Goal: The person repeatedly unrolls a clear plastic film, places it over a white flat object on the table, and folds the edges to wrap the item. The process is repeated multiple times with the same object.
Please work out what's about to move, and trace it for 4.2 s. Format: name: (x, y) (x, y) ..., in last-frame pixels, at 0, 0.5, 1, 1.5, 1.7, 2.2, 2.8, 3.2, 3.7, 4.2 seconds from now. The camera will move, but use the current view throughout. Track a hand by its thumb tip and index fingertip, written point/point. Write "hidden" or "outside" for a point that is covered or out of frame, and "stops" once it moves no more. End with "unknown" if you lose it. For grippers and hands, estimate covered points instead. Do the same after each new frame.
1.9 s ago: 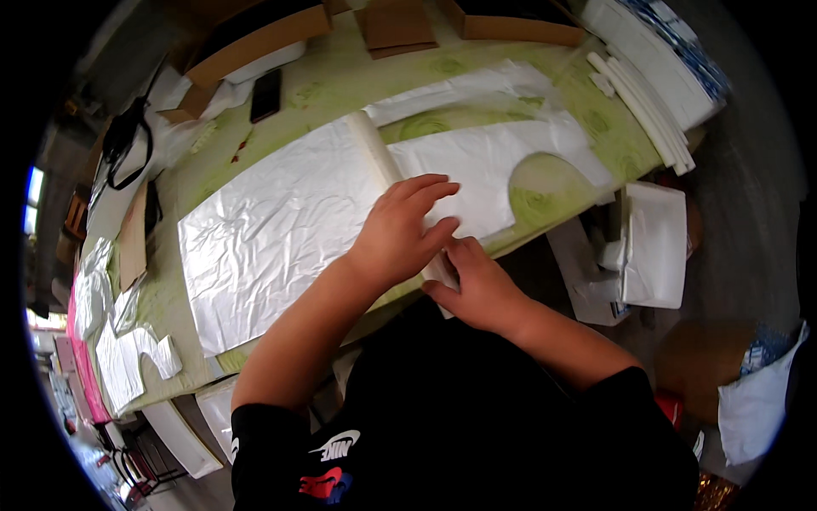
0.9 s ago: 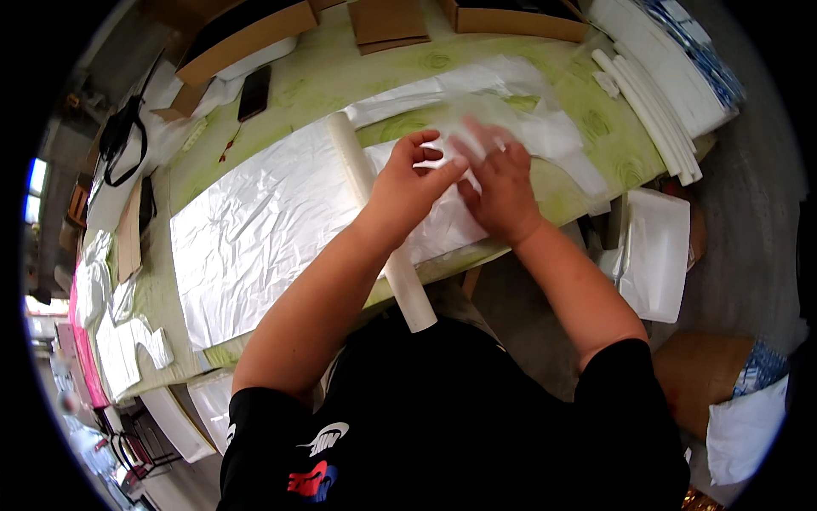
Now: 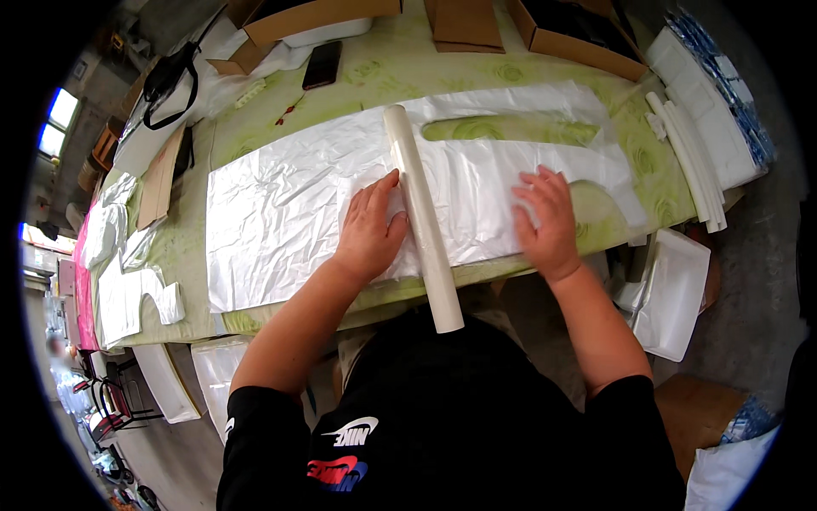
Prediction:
white foam tube: (424, 215) (429, 204) (427, 207) (369, 220) (365, 223) (354, 225) (279, 244) (265, 247) (230, 251) (297, 237)
thin translucent plastic apron: (383, 192) (355, 206) (350, 197) (341, 206) (332, 205) (299, 211) (266, 227) (264, 228) (231, 225) (279, 209)
left hand: (398, 216)/(394, 173) (391, 199)/(390, 152) (400, 213)/(409, 165) (381, 234)/(377, 211) (356, 236)/(351, 215) (335, 220)/(346, 210) (266, 251)/(261, 240) (268, 262)/(259, 222) (240, 254)/(209, 234) (277, 228)/(288, 223)
right hand: (512, 213)/(514, 193) (436, 278)/(430, 261) (425, 287)/(415, 269) (423, 197)/(418, 169) (401, 174)/(410, 138) (329, 277)/(312, 266) (300, 336)/(287, 333) (326, 350)/(314, 344) (334, 347)/(322, 342) (329, 308)/(326, 268)

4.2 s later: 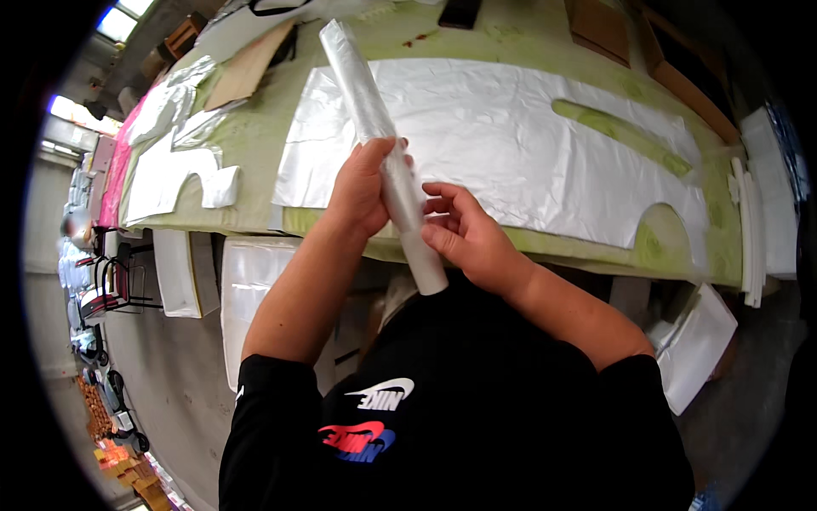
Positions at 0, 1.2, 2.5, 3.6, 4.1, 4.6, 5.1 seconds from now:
white foam tube: (386, 160) (495, 183) (560, 290) (585, 164) (585, 143) (589, 154) (589, 154)
thin translucent plastic apron: (373, 128) (488, 164) (511, 185) (519, 184) (520, 186) (522, 194) (524, 201)
left hand: (387, 137)/(394, 138) (456, 96)/(417, 73) (472, 105)/(464, 101) (490, 281)/(535, 235) (484, 260)/(537, 220) (487, 258)/(531, 200) (497, 256)/(539, 201)
right hand: (424, 232)/(426, 193) (530, 242)/(536, 236) (588, 406)/(601, 381) (620, 242)/(632, 210) (607, 211)/(616, 172) (541, 262)/(527, 224) (543, 257)/(530, 234)

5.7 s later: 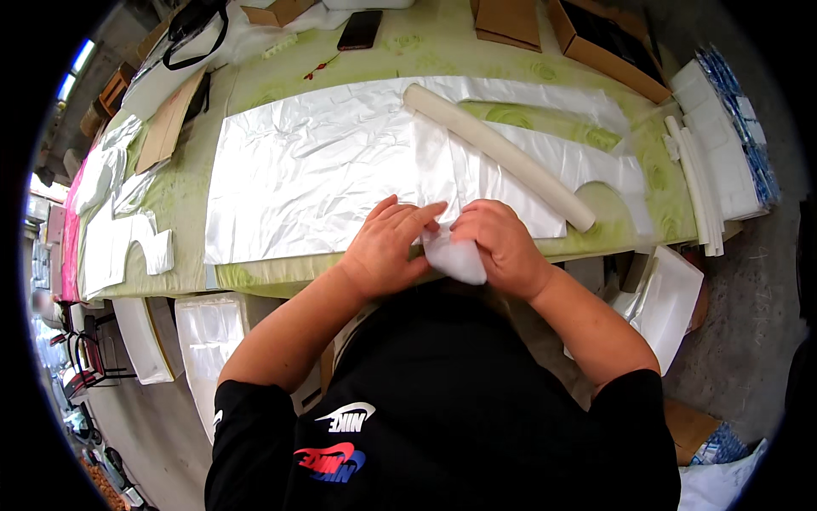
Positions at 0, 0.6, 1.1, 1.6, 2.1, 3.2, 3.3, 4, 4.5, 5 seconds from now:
thin translucent plastic apron: (442, 204) (437, 187) (445, 205) (450, 224) (448, 205) (423, 240) (411, 269) (360, 282) (164, 248) (159, 251)
left hand: (428, 255)/(443, 204) (425, 227)/(418, 170) (446, 251)/(442, 188) (419, 249)/(437, 216) (424, 209)/(419, 209) (399, 278)/(409, 277) (400, 276)/(411, 275) (345, 282)/(340, 266) (157, 250)/(160, 235) (170, 242)/(143, 239)
right hand: (462, 245)/(458, 238) (444, 177)/(454, 188) (453, 230)/(462, 206) (476, 242)/(464, 226) (464, 213)/(474, 220) (447, 248)/(444, 214) (439, 260)/(435, 224) (395, 266)/(392, 243) (401, 264)/(395, 249) (488, 206)/(485, 180)

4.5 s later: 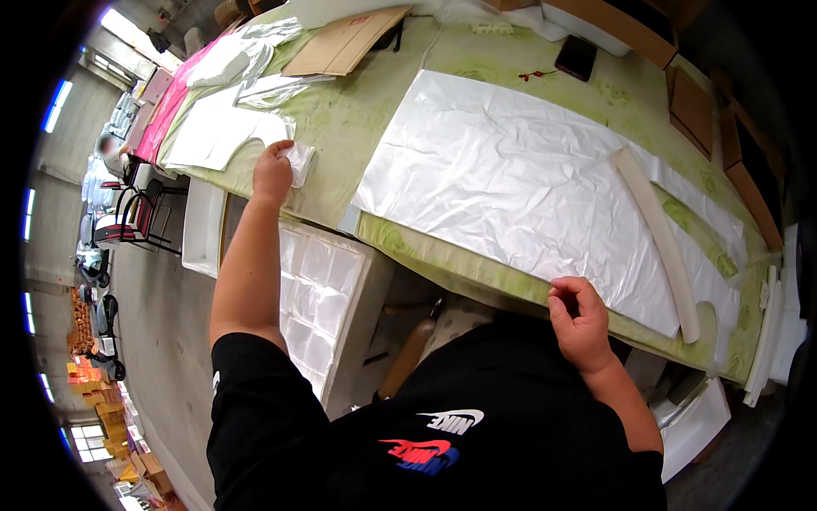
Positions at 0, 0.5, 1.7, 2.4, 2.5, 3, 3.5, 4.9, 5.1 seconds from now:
white foam tube: (665, 238) (660, 237) (606, 250) (606, 250) (606, 250) (606, 250) (597, 243) (552, 221) (556, 221)
thin translucent plastic apron: (543, 192) (543, 192) (572, 214) (600, 216) (600, 217) (575, 208) (559, 196) (546, 188) (539, 184)
left hand: (279, 157)/(289, 145) (298, 156)/(267, 138) (652, 309)/(651, 298) (698, 253)/(685, 237) (684, 225)/(677, 218) (528, 173)/(533, 134) (574, 244)/(600, 202) (555, 258)/(567, 236) (555, 255)/(569, 235)
right hand: (551, 300)/(554, 285) (639, 287)/(651, 266) (636, 349)/(643, 343) (669, 286)/(698, 254) (664, 286)/(692, 258) (674, 293)/(682, 284) (594, 323)/(607, 298) (657, 213)/(671, 188) (607, 186)/(621, 160)

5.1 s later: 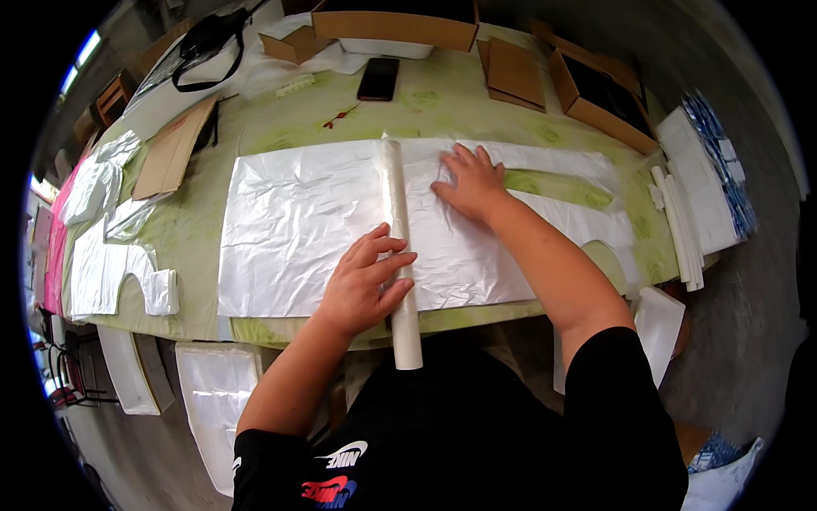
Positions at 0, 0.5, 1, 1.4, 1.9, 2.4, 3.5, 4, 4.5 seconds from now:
white foam tube: (398, 249) (386, 252) (346, 254) (304, 254) (237, 246) (236, 250) (404, 247) (408, 245) (436, 254)
thin translucent plastic apron: (364, 227) (324, 233) (309, 232) (290, 234) (239, 222) (228, 224) (395, 224) (398, 220) (426, 235)
left hand: (406, 283)/(411, 260) (390, 250)/(395, 229) (358, 245)/(365, 229) (304, 263)/(312, 243) (261, 254)/(234, 216) (236, 239)/(227, 221) (431, 280)/(411, 235) (421, 254)/(385, 217) (431, 209)/(430, 183)
right hand: (440, 190)/(447, 158) (371, 280)/(360, 264) (334, 312)/(331, 305) (345, 355)/(333, 351) (367, 369)/(359, 366) (367, 361)/(355, 340) (432, 334)/(433, 264) (438, 340)/(434, 271) (461, 336)/(453, 279)

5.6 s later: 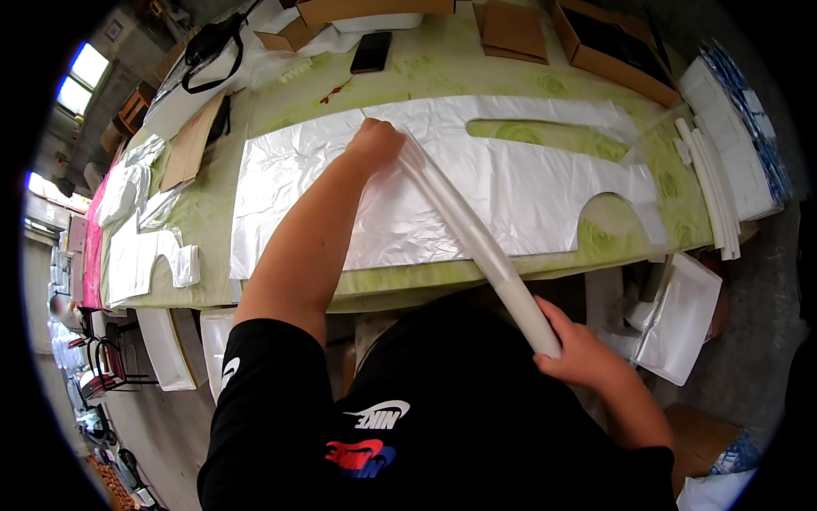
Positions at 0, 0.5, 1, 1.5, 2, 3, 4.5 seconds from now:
white foam tube: (485, 249) (560, 351) (505, 219) (500, 148) (523, 142) stops
thin translucent plastic apron: (447, 202) (463, 205) (461, 221) (461, 216) (465, 224) (462, 216) (460, 252)
left hand: (399, 142)/(393, 142) (419, 123)/(408, 109) (483, 287)/(479, 219) (470, 311)/(486, 231) (449, 226)/(455, 183) (452, 268)/(466, 233) (433, 283)/(462, 245)
right hand: (538, 361)/(539, 301) (585, 417)/(587, 395) (584, 294)/(587, 264) (557, 189)/(561, 160) (538, 225)/(524, 189) (490, 255)/(481, 245) (501, 280)/(490, 254)

